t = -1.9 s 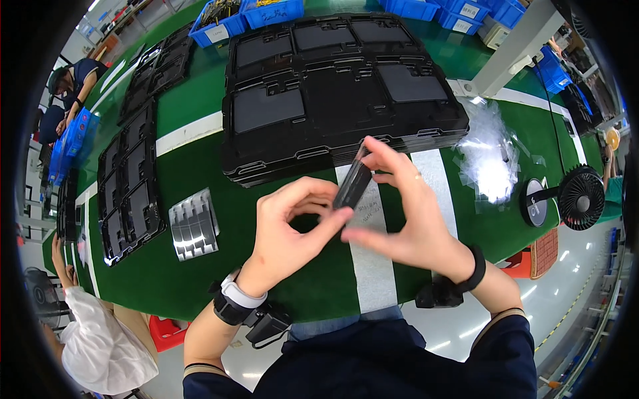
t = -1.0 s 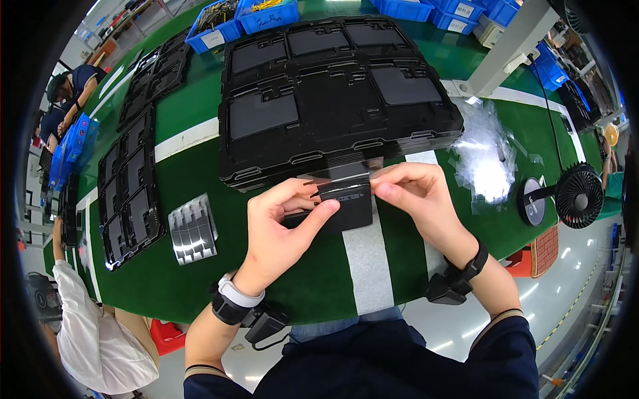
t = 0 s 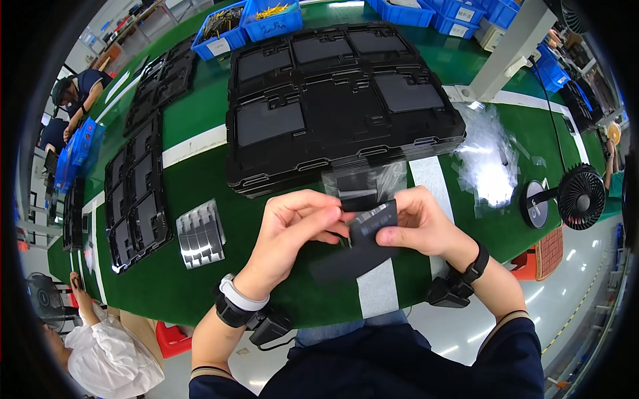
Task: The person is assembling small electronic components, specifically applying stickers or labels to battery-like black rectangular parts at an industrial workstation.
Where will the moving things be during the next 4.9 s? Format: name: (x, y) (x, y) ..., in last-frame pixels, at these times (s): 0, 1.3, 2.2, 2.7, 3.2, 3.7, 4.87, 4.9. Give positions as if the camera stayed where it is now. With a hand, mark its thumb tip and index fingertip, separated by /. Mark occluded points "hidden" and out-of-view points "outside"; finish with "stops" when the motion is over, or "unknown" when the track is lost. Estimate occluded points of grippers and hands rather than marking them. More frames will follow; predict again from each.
black L-shaped battery: (361, 245) (349, 223) (343, 236) (345, 214) (338, 217) (337, 222) (359, 244) (368, 222)
clear backing film with black stickers: (364, 185) (361, 179) (348, 199) (371, 168) (335, 266) stops
left hand: (331, 212)/(341, 206) (340, 217)/(339, 208) (332, 229)/(329, 226) (333, 209)/(333, 199) (328, 200)/(328, 187) (333, 203)/(324, 213) (344, 214)/(347, 224) (341, 211)/(345, 221)
right hand: (375, 238)/(357, 217) (363, 218)/(354, 208) (354, 237)/(350, 230) (391, 185)/(390, 186) (368, 216)/(359, 182) (370, 222)/(352, 193) (374, 231)/(362, 222) (373, 227)/(365, 217)

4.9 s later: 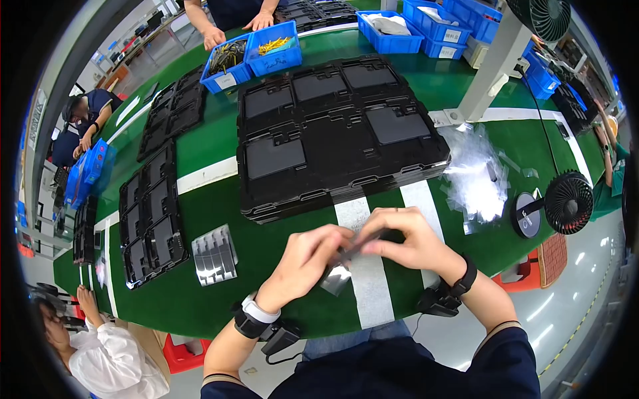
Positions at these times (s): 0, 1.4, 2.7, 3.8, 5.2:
black L-shaped battery: (364, 242) (337, 143) (336, 138) stops
black L-shaped battery: (275, 158) (275, 158) (275, 158) (275, 158) (334, 217)
clear backing film with black stickers: (335, 279) (335, 279) (357, 256) (352, 255) (354, 270)
left hand: (339, 234)/(345, 242) (343, 226)/(346, 222) (352, 248)/(351, 245) (351, 249)/(347, 236) (322, 225)/(304, 229)
right hand: (368, 247)/(361, 238) (369, 139)/(366, 122) (362, 235)/(366, 230) (342, 174)/(339, 146) (352, 220)/(353, 207)

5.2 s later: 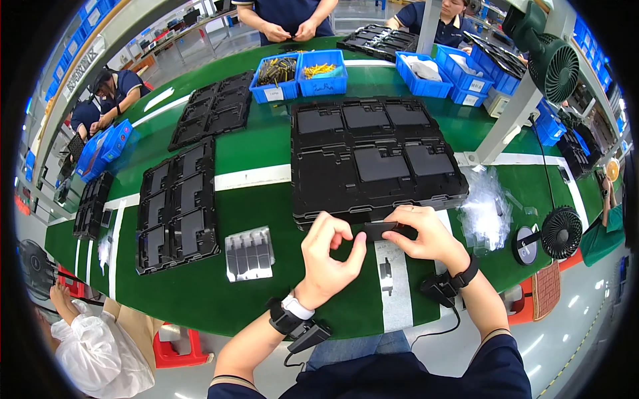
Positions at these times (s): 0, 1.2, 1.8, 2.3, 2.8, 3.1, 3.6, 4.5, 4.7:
black L-shaped battery: (371, 230) (376, 237) (377, 238) (384, 233) (396, 245) (403, 261) (417, 285) (418, 293) (418, 293)
left hand: (361, 236)/(347, 237) (361, 234)/(361, 228) (362, 234)/(362, 229) (372, 238)/(370, 245) (377, 242)/(382, 246) (382, 255)/(389, 257) (377, 274)/(378, 262) (384, 290)/(383, 275) unknown
right hand: (385, 235)/(386, 224) (385, 232)/(389, 225) (384, 234)/(387, 225) (384, 236)/(383, 207) (409, 231)/(392, 214) (418, 240)/(401, 225) (417, 302)/(413, 277) (419, 324)/(403, 290) (419, 324)/(404, 290)

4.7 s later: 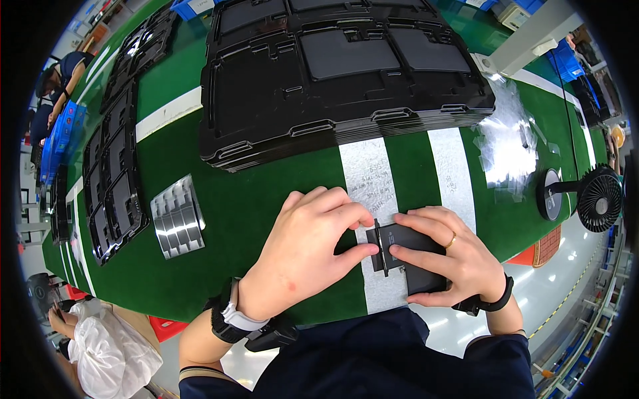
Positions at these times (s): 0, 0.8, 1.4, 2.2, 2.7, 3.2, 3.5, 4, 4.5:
black L-shaped battery: (416, 256) (332, 164) (330, 168) (346, 201) (346, 195) (348, 198) (349, 203) (335, 179) (340, 187)
clear backing film with black stickers: (373, 233) (341, 145) (345, 147) (360, 158) (365, 152) (370, 162) (360, 176) (369, 135) (344, 250)
right hand: (417, 295)/(396, 252) (370, 181)/(370, 119) (375, 157)/(374, 150) (376, 172)/(372, 166) (364, 191)/(352, 172) (364, 195)/(356, 174) (359, 209)/(353, 192) (408, 143)/(405, 153) (381, 183)/(367, 138)

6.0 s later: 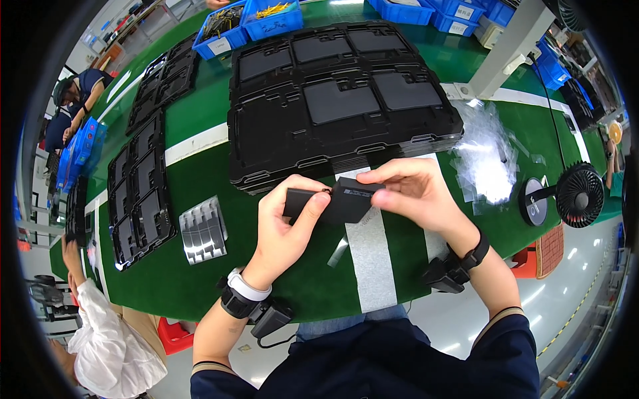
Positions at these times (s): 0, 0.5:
black L-shaped battery: (335, 204) (338, 222)
left hand: (326, 195)/(325, 193) (337, 206)/(333, 207)
right hand: (370, 196)/(357, 175) (358, 200)/(381, 207)

